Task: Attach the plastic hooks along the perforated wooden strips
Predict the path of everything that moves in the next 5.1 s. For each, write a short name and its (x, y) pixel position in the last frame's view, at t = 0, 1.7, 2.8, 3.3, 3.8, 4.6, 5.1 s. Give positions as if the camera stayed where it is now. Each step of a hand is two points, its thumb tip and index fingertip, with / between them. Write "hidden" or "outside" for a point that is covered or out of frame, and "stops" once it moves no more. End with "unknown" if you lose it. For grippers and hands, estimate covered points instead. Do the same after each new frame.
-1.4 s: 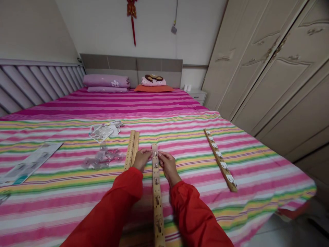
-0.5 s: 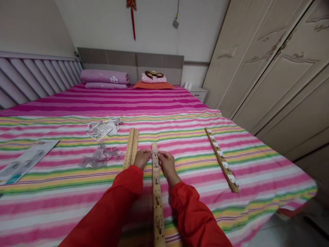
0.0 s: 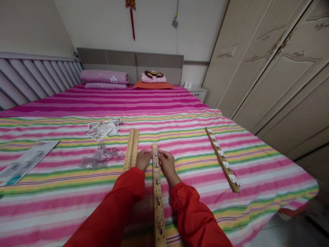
wooden strip with clear hooks: (157, 192) (158, 192) (159, 199) (165, 203) (163, 189) (162, 188) (162, 195)
clear plastic hook: (155, 155) (154, 160) (155, 174) stops
clear plastic hook: hidden hidden hidden hidden hidden (109, 158) (145, 174)
left hand: (154, 152)/(152, 152) (156, 157)/(158, 155) (157, 173)/(160, 170) (158, 180)/(160, 177) unknown
right hand: (158, 153)/(157, 151) (156, 155)/(155, 163) (158, 169)/(154, 169) (158, 176)/(154, 170) (163, 177)/(161, 172) (165, 176)/(164, 173) (155, 177)/(155, 172)

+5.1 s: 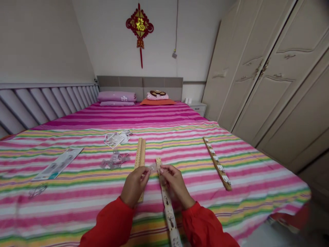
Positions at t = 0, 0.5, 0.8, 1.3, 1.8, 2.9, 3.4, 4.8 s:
clear plastic hook: (153, 168) (161, 175) (159, 169) (160, 162) (158, 156) (159, 159) (159, 160) (161, 155)
left hand: (150, 172)/(150, 173) (159, 178)/(157, 174) (155, 172)/(152, 171) (160, 160)/(157, 161) (158, 158)/(156, 158) (159, 160)/(156, 159) (160, 157)/(157, 162) (162, 169)/(161, 166)
right hand: (161, 169)/(161, 167) (164, 171)/(164, 172) (164, 171)/(165, 172) (162, 162)/(163, 164) (162, 158)/(162, 161) (161, 160)/(162, 160) (160, 161)/(162, 158) (170, 161)/(171, 162)

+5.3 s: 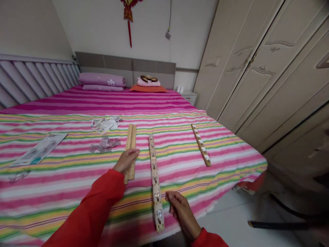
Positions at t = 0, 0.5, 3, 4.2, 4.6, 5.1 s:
wooden strip with clear hooks: (155, 172) (155, 173) (196, 144) stops
perforated wooden strip: (133, 145) (133, 145) (133, 145) (133, 145) (132, 151) (139, 153)
left hand: (140, 153)/(140, 152) (113, 159)/(115, 158) (114, 162)/(114, 160) stops
right hand: (170, 191)/(166, 194) (162, 220)/(161, 207) (205, 166)/(205, 166) (140, 177)/(142, 185) (128, 173)/(131, 182) (136, 178)/(138, 186)

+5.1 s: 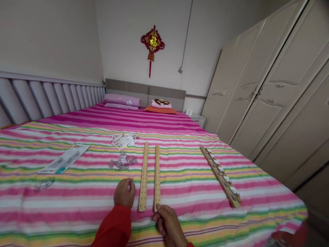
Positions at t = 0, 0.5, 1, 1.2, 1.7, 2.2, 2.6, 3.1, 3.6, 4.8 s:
clear plastic hook: hidden hidden hidden hidden hidden hidden hidden (112, 164) (112, 167) (164, 194)
left hand: (130, 182)/(133, 181) (130, 182)/(132, 181) (130, 183)/(132, 181) (130, 182)/(132, 180) (131, 182)/(133, 180) (131, 182)/(133, 180) (131, 183)/(133, 181) (110, 172)/(112, 165) (110, 170)/(105, 167) (162, 187)/(160, 187)
right hand: (158, 203)/(157, 214) (166, 202)/(161, 216) (172, 196)/(171, 195) (171, 191)/(171, 196) (171, 189)/(171, 195) (171, 190)/(171, 195) (171, 190)/(172, 196) (171, 191)/(170, 195) (173, 192)/(171, 197) (166, 197)/(166, 201)

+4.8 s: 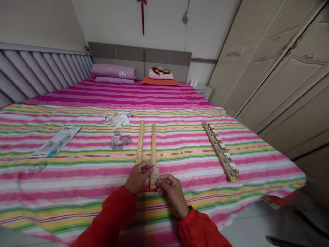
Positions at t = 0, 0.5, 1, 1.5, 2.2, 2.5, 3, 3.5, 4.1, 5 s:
clear plastic hook: (155, 176) (155, 177) (154, 177) (153, 181) (153, 181) (153, 182) (157, 184) stops
clear plastic hook: hidden hidden hidden hidden hidden hidden hidden (113, 146) (110, 155) (149, 172)
left hand: (154, 169)/(153, 167) (152, 170)/(154, 169) (150, 171)/(153, 171) (150, 172)/(153, 170) (147, 176)/(155, 171) (146, 179)/(156, 172) (148, 179)/(157, 174) (111, 153)/(114, 148) (109, 155)/(107, 154) (150, 165)/(148, 163)
right hand: (157, 178)/(159, 180) (157, 178)/(159, 182) (156, 180)/(159, 182) (155, 179)/(158, 183) (154, 180)/(156, 184) (153, 180)/(157, 184) (158, 183)/(162, 185) (165, 179)/(166, 184) (162, 179)/(162, 185) (155, 172)/(155, 175)

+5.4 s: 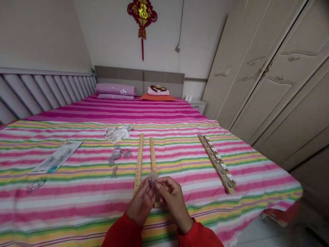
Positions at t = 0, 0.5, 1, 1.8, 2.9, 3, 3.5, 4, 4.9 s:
clear plastic hook: (114, 172) (114, 172) (114, 172) (114, 172) (114, 172) (114, 172) (110, 172) (131, 171) (154, 165)
left hand: (149, 181)/(148, 179) (154, 179)/(152, 179) (152, 181)/(154, 179) (151, 182)/(152, 178) (152, 183)/(155, 177) (149, 181)/(152, 177) (114, 173)/(113, 173) (129, 174)/(129, 171) (153, 166)/(153, 166)
right hand: (157, 183)/(158, 183) (161, 176)/(162, 177) (159, 177)/(159, 177) unknown

